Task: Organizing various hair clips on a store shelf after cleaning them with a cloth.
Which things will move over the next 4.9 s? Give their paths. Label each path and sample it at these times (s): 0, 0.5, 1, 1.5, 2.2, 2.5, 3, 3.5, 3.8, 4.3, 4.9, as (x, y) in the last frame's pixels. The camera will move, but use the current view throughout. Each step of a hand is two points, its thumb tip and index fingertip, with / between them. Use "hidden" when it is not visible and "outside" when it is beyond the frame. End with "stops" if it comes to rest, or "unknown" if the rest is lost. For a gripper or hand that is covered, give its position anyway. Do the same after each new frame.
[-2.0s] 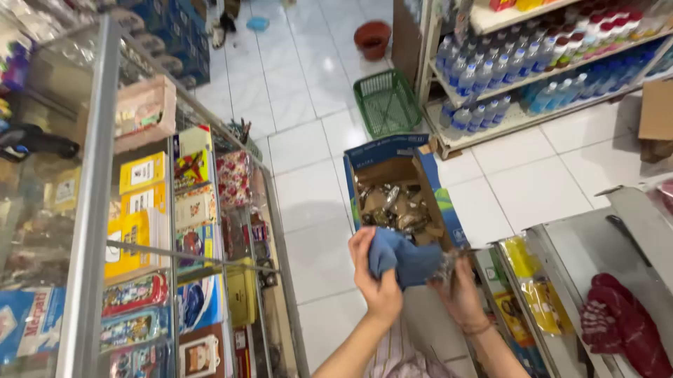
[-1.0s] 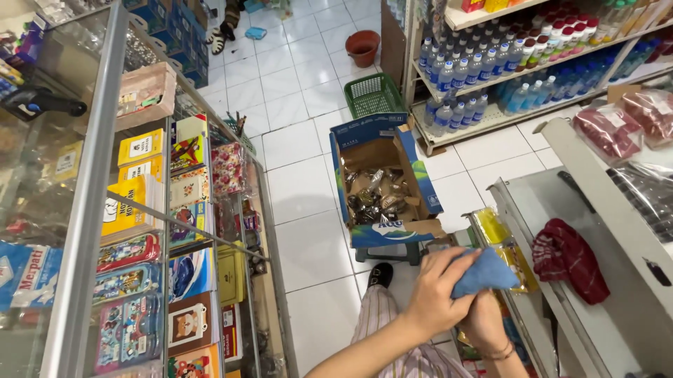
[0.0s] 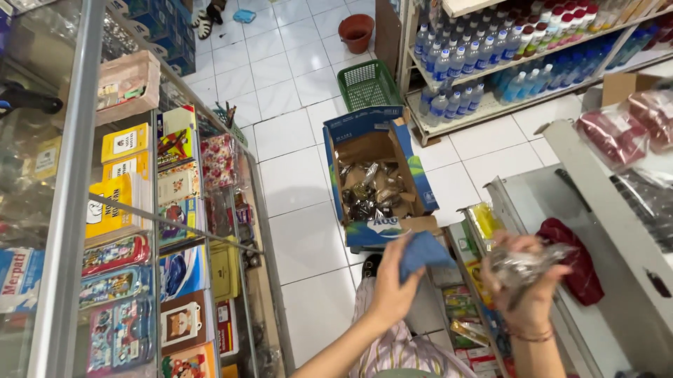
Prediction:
blue cleaning cloth: (424, 255) (436, 187) (406, 121) (363, 101) (376, 113) (343, 98) (353, 105) (376, 144) (378, 157) (481, 222) outside
wrapped gray-brown hair clip: (524, 267) (442, 225) (421, 167) (403, 118) (401, 96) (389, 110) (372, 145) (406, 135) (430, 140) (498, 250) outside
left hand: (428, 274)/(422, 240) (436, 199)/(440, 175) (405, 123)/(409, 106) (363, 98)/(356, 104) (374, 135)/(380, 104) (347, 109)/(338, 83) (352, 106)/(357, 94) (367, 160)/(374, 132) (365, 164)/(373, 142) (474, 235)/(472, 201) outside
right hand: (578, 268)/(521, 261) (446, 206)/(441, 194) (427, 175)/(425, 156) (402, 126)/(408, 106) (403, 97)/(400, 88) (394, 108)/(389, 100) (374, 138)/(376, 120) (410, 144)/(414, 125) (444, 148)/(460, 116) (510, 253)/(486, 219) outside

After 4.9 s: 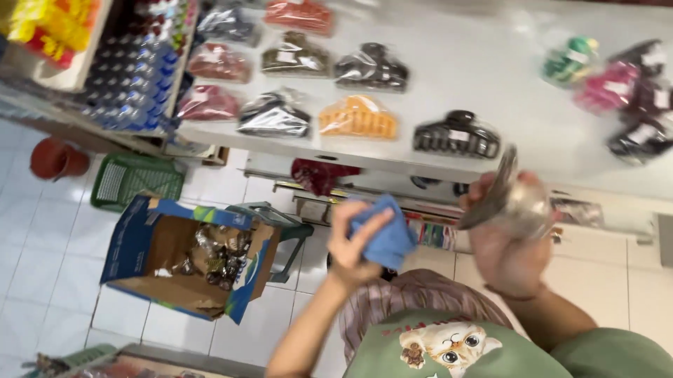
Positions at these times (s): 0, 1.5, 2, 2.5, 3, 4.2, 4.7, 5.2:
blue cleaning cloth: (384, 233) (669, 103) (664, 103) hidden hidden hidden hidden hidden
wrapped gray-brown hair clip: (512, 202) outside hidden hidden hidden hidden hidden hidden
left hand: (385, 247)/(386, 211) outside (670, 266)/outside outside (86, 337)/(104, 297) (230, 263)/(233, 257) (234, 254)/(233, 244) (219, 251)/(216, 251)
right hand: (545, 209)/(512, 187) outside unknown

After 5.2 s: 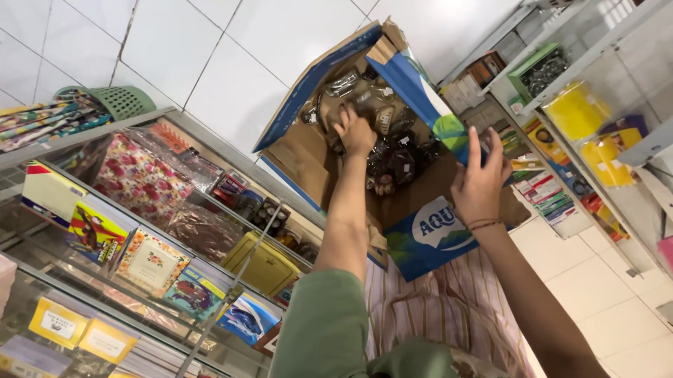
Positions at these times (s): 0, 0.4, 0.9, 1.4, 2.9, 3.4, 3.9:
wrapped translucent olive hair clip: hidden hidden hidden (422, 200) (431, 192) (443, 177) (414, 133)
left hand: (372, 135)/(367, 130) (378, 137)/(382, 119) (398, 132)/(395, 127) (393, 197)/(395, 189) (438, 234)/(447, 214) (426, 204)/(421, 188) (398, 144)/(390, 134)
right hand: (463, 165)/(473, 129) (460, 169)/(479, 127) (459, 171)/(477, 130) (462, 223)/(473, 187) (424, 202)/(427, 174) (435, 185)/(447, 162) (406, 139)/(419, 112)

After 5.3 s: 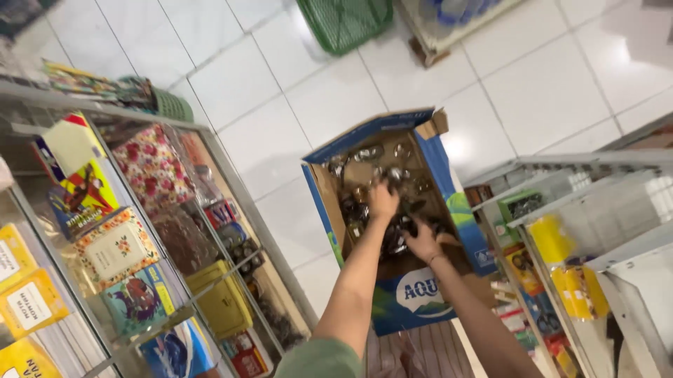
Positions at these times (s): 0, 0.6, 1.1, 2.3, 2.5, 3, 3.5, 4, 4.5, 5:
left hand: (392, 190)/(387, 182) (393, 193)/(387, 189) (382, 195)/(389, 185) outside unknown
right hand: (404, 233)/(410, 215) (428, 240)/(430, 229) (432, 245)/(431, 235) outside outside outside outside unknown

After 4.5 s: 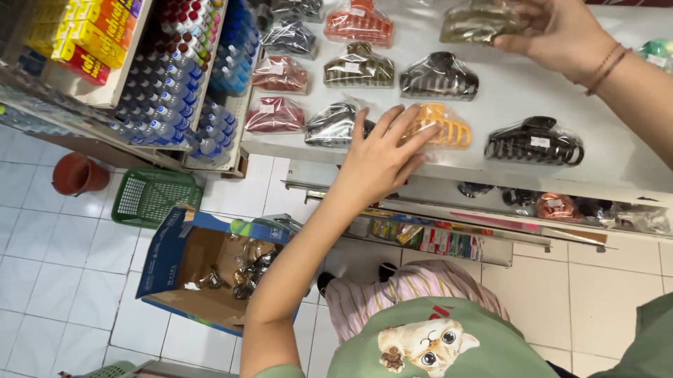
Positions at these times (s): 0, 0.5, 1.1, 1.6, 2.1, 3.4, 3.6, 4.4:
wrapped translucent olive hair clip: (481, 24) (463, 22) (464, 24) (515, 44) (556, 53) (580, 56) (567, 62) (415, 158)
wrapped long black hair clip: (534, 144) (534, 144) (534, 144) (534, 144) (534, 144) (465, 45) (460, 44) (438, 42)
wrapped dark gray hair clip: (439, 78) (439, 78) (439, 78) (472, 78) (439, 82) (439, 82) (439, 82) (432, 85)
left hand: (425, 157)/(434, 126) (428, 154)/(440, 126) (436, 137)/(449, 100) (444, 96)/(472, 46) (524, 130)/(546, 73) (449, 46)/(442, 41) unknown
right hand: (499, 42)/(501, 18) (480, 38)/(495, 35) (487, 28)/(496, 32) (536, 58)/(551, 59) (575, 66)/(579, 57) (598, 71)/(604, 39) (586, 78)/(587, 42) (460, 141)/(436, 84)

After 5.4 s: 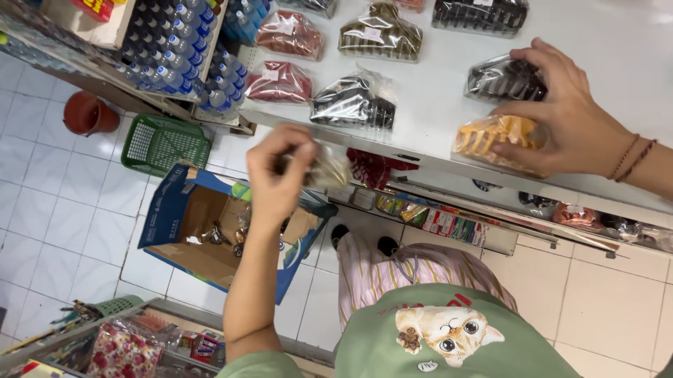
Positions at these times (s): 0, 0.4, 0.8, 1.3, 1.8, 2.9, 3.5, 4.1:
wrapped translucent olive hair clip: (321, 168) (323, 191) (310, 196) hidden hidden hidden hidden hidden
wrapped long black hair clip: (480, 14) (480, 14) (480, 14) (480, 14) outside (512, 7) stops
wrapped dark gray hair clip: (505, 80) (496, 82) (479, 94) (479, 94) (479, 94) (479, 69) (468, 71) (468, 71)
wrapped glossy black hair clip: (352, 105) (350, 98) (351, 105) (364, 108) (375, 103) (381, 105) (381, 105) (374, 106)
wrapped dark olive hair clip with price tag: (380, 35) (380, 35) (365, 38) (379, 43) (381, 38) (381, 38) (381, 38) (360, 66)
left hand: (314, 151)/(315, 148) (341, 153)/(347, 98) (333, 163)/(350, 116) (346, 164)/(367, 120) (356, 164)/(377, 116) (355, 171)/(379, 118) (357, 168)/(382, 118) (357, 169)/(376, 118)
right hand: (503, 155)/(498, 122) (475, 125)/(468, 75) (388, 57)/(363, 15) (399, 65)/(375, 27) (434, 39)/(412, 12) (464, 83)/(470, 43) outside (375, 43)/outside

